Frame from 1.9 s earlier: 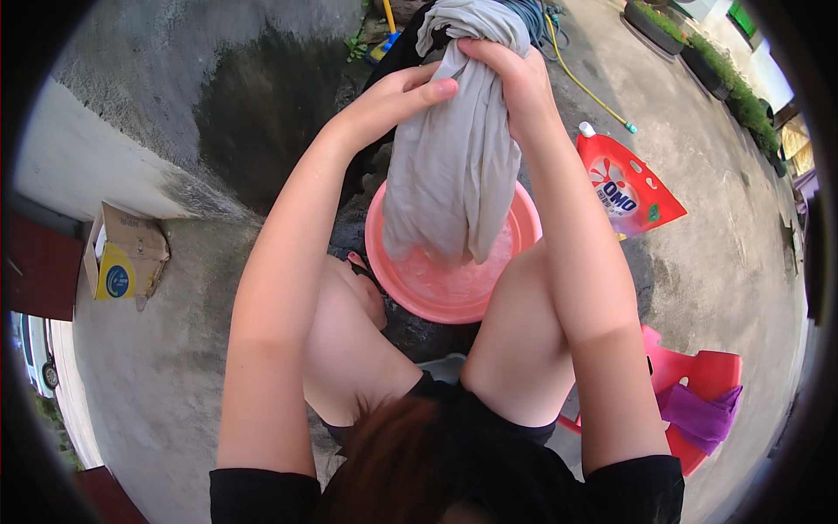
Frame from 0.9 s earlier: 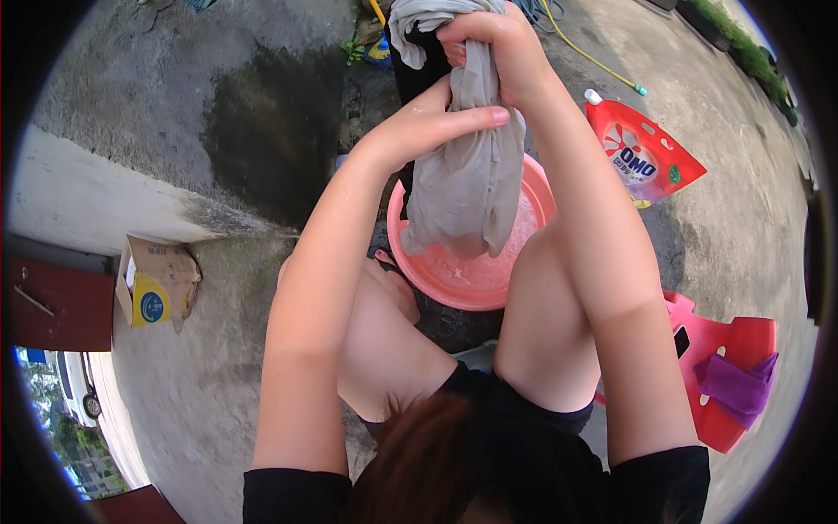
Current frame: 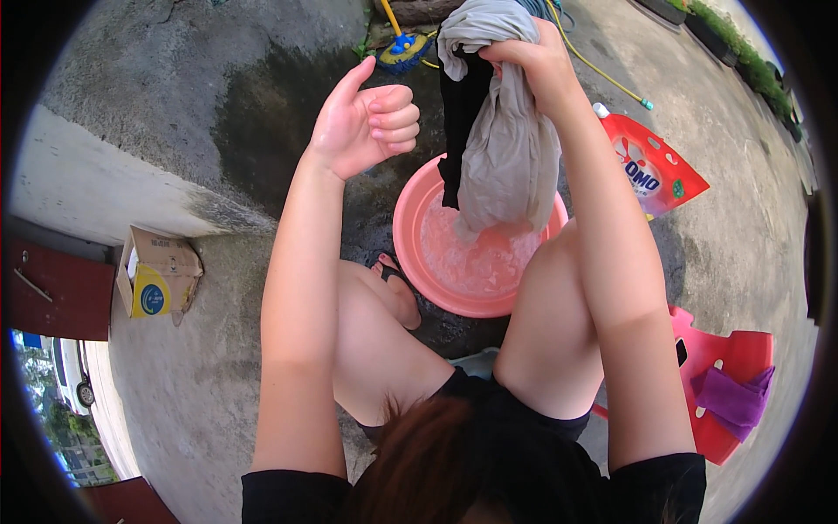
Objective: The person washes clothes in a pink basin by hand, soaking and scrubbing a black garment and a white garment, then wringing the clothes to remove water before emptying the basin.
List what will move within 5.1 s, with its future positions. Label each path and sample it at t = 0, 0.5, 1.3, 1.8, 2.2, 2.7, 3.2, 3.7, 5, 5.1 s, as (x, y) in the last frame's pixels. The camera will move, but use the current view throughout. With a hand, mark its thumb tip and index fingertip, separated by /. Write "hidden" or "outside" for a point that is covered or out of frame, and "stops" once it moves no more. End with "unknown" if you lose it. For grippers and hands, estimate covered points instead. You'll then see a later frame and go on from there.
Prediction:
black and white garment: (498, 124) (495, 126) (503, 121) (448, 132) (463, 174) (479, 178) (481, 217) (470, 218) (464, 141) (462, 134)
left hand: (373, 60)/(366, 110) (381, 60)/(372, 108) (376, 64)/(397, 62) (329, 33)/(358, 20) (464, 84)/(472, 54) (413, 130)/(406, 62) (425, 171)/(436, 152) (444, 191)/(436, 184) (416, 78)/(423, 67) (422, 72)/(433, 75)
right hand: (488, 51)/(484, 48) (489, 58)/(485, 54) (517, 78)/(509, 70) (463, 171)/(444, 138) (434, 151)/(423, 117) (470, 135)/(457, 141) (449, 202)/(447, 199) (456, 182)/(451, 166) (437, 142)/(439, 102) (433, 137)/(436, 109)

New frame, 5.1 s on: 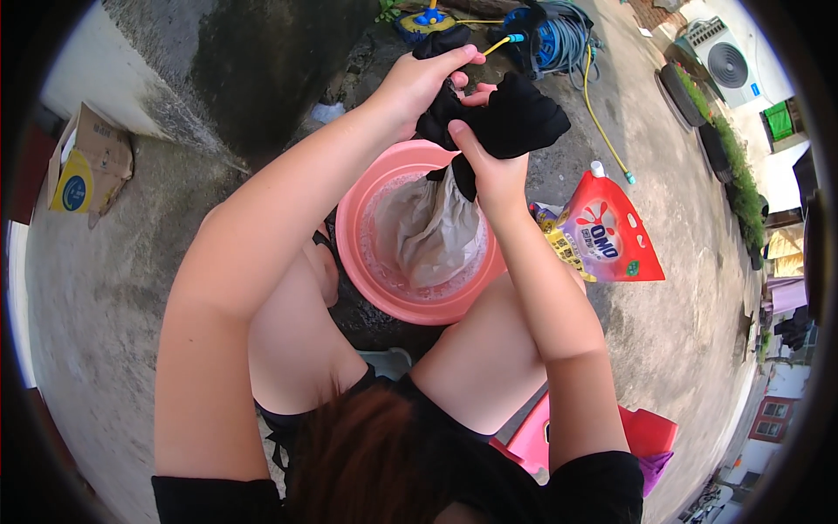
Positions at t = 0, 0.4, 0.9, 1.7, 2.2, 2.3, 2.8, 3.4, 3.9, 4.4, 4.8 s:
black and white garment: (478, 138) (470, 168) (463, 164) (485, 192) (490, 206) (491, 207) (451, 155) (534, 145) (557, 163) (557, 131) (586, 109)
left hand: (469, 55)/(476, 63) (483, 65)/(484, 94) (416, 31)/(483, 75) (501, 181)/(512, 165) (507, 194)/(512, 187) (510, 189)/(514, 185) (471, 72)/(467, 77) (418, 42)/(416, 56) (468, 144)/(455, 221) (466, 115)/(563, 191) (529, 111)/(559, 145)
right hand: (451, 127)/(467, 99) (451, 137)/(462, 99) (471, 101)/(482, 71) (486, 112)/(471, 88) (522, 105)/(497, 124) (526, 105)/(499, 123) (484, 201)/(473, 122) (568, 124)/(565, 102) (606, 120)/(608, 92) (601, 115)/(608, 72) (686, 137)/(691, 99)

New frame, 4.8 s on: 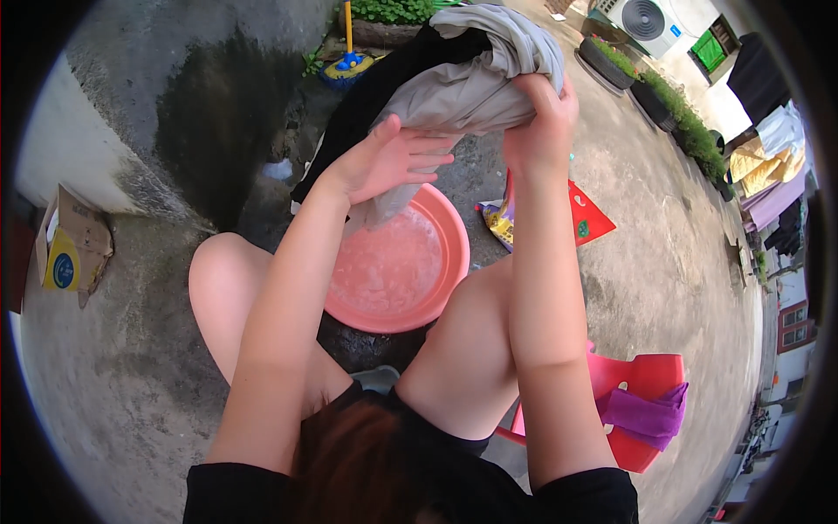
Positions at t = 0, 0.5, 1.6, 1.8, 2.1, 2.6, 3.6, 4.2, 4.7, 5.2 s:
black and white garment: (439, 92) (412, 135) (341, 126) (350, 133) (360, 141) (333, 168) (357, 194) (378, 183) (379, 175) (398, 163)
left hand: (390, 111)/(445, 132) (447, 108)/(440, 80) (338, 74)/(350, 77) (355, 82)/(371, 88) (357, 97)/(367, 107) (333, 115)/(344, 120) (312, 243)/(332, 215) (315, 145)/(331, 120) (344, 121)/(359, 97) (326, 130)/(324, 133)
right hand: (521, 74)/(520, 43) (421, 162)/(433, 87) (334, 156)/(324, 157) (342, 156)/(317, 158) (340, 164)/(318, 175) (352, 206)/(422, 148) (384, 164)/(389, 145) (382, 182)/(376, 173) (387, 153)/(376, 145) (416, 117)/(412, 108)

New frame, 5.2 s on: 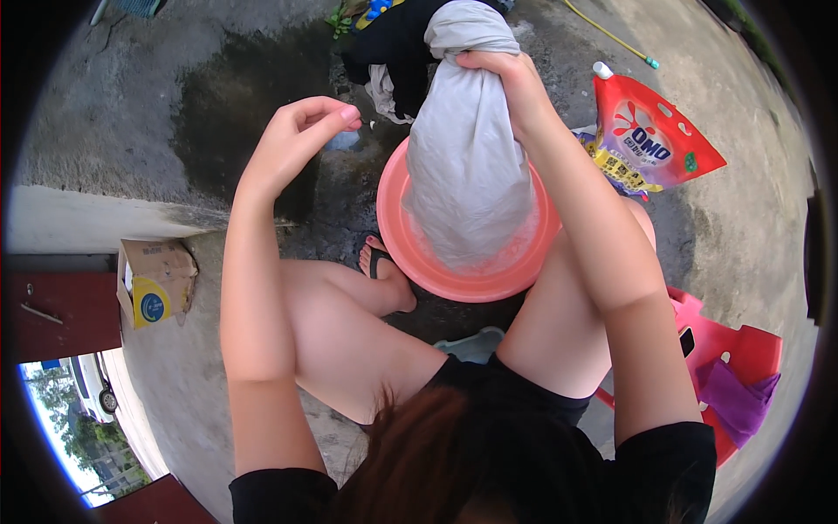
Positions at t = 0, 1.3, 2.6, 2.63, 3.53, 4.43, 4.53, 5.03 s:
black and white garment: (458, 124) (354, 120) (384, 99) (383, 99) (321, 106) (340, 104) (337, 103) (353, 80)
left hand: (351, 114)/(355, 112) (316, 67)/(313, 51) (340, 38)/(346, 47) (341, 39)/(346, 48) (251, 54)/(257, 60) (287, 61)/(298, 65) (286, 58)/(298, 63) (316, 60)/(327, 65)
right hand: (463, 62)/(453, 50) (373, 192)/(372, 89) (379, 137)/(371, 122) (380, 136)/(373, 122) (386, 105)/(341, 130) (380, 114)/(372, 128) (411, 117)/(413, 118) (352, 124)/(428, 63)

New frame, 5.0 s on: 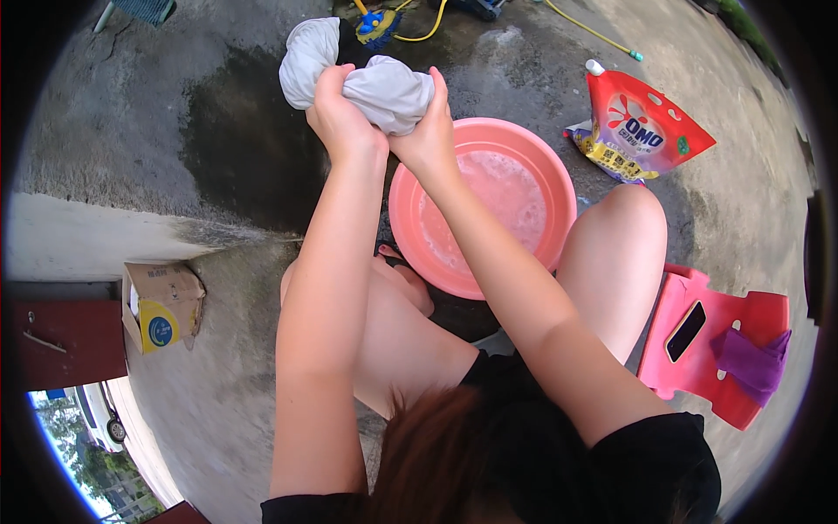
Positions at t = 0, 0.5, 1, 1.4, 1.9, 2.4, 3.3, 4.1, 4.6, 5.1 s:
black and white garment: (373, 85) (371, 98) (363, 89) (353, 100) (373, 108) (347, 110) (384, 109) (287, 138) (260, 163) (250, 183)
pink plastic basin: (482, 207) (482, 207) (482, 207) (482, 207) (482, 207) (482, 207) (482, 207) (480, 207) (483, 193) (475, 159)
left hand: (340, 65)/(349, 70) (336, 66)/(345, 68) (329, 55)/(350, 41) (323, 62)/(358, 50) (339, 63)/(372, 75) (306, 70)/(322, 69) (357, 69)/(377, 72) (252, 97)/(273, 100) (208, 136)/(231, 129) (193, 152)/(217, 145)
right hand: (371, 129)/(441, 69) (387, 150)/(385, 156) (392, 131)/(395, 135) (379, 141)/(363, 149) (392, 150)/(376, 170) (375, 200)/(417, 113) (403, 169)/(392, 161) (481, 309)/(482, 292) (510, 270)/(503, 265) (506, 130)/(495, 127)

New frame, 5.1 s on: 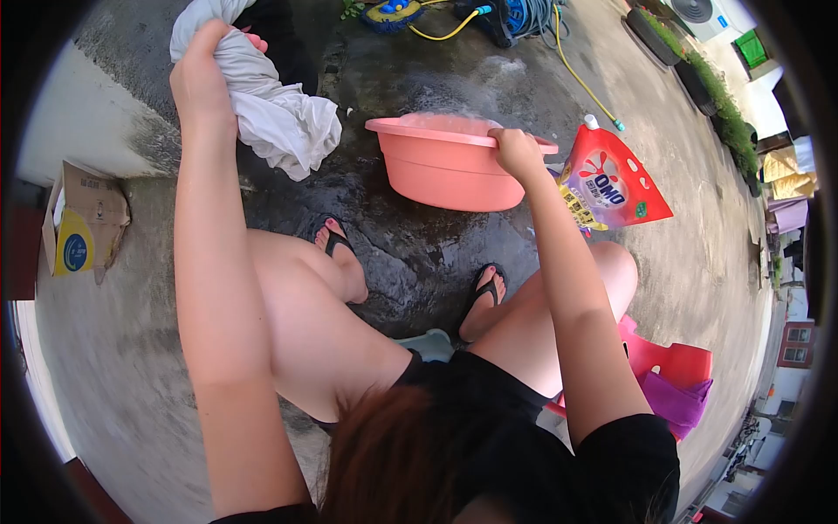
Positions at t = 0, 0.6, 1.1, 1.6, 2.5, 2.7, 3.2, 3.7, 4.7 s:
black and white garment: (262, 89) (276, 83) (260, 88) (264, 97) (268, 99) (273, 99) (282, 95) (261, 105) (289, 72)
pink plastic basin: (456, 162) (463, 138) (475, 141) (480, 113) (453, 113) (473, 117) (471, 131) (455, 141) (427, 125)
left hand: (224, 26)/(250, 33) (245, 19)/(263, 26) (221, 28)/(244, 31) (217, 27)/(235, 30) (210, 15)/(235, 23) (216, 14)/(239, 24) (223, 14)/(247, 23) (200, 30)/(222, 36) (265, 30)/(289, 38)
right hand: (499, 146)/(489, 140) (535, 118)/(538, 119) (554, 117)/(554, 125) (506, 91)/(504, 67) (497, 104)/(493, 72) (489, 115)/(481, 87) (487, 123)/(482, 99) (521, 159)/(518, 167) unknown

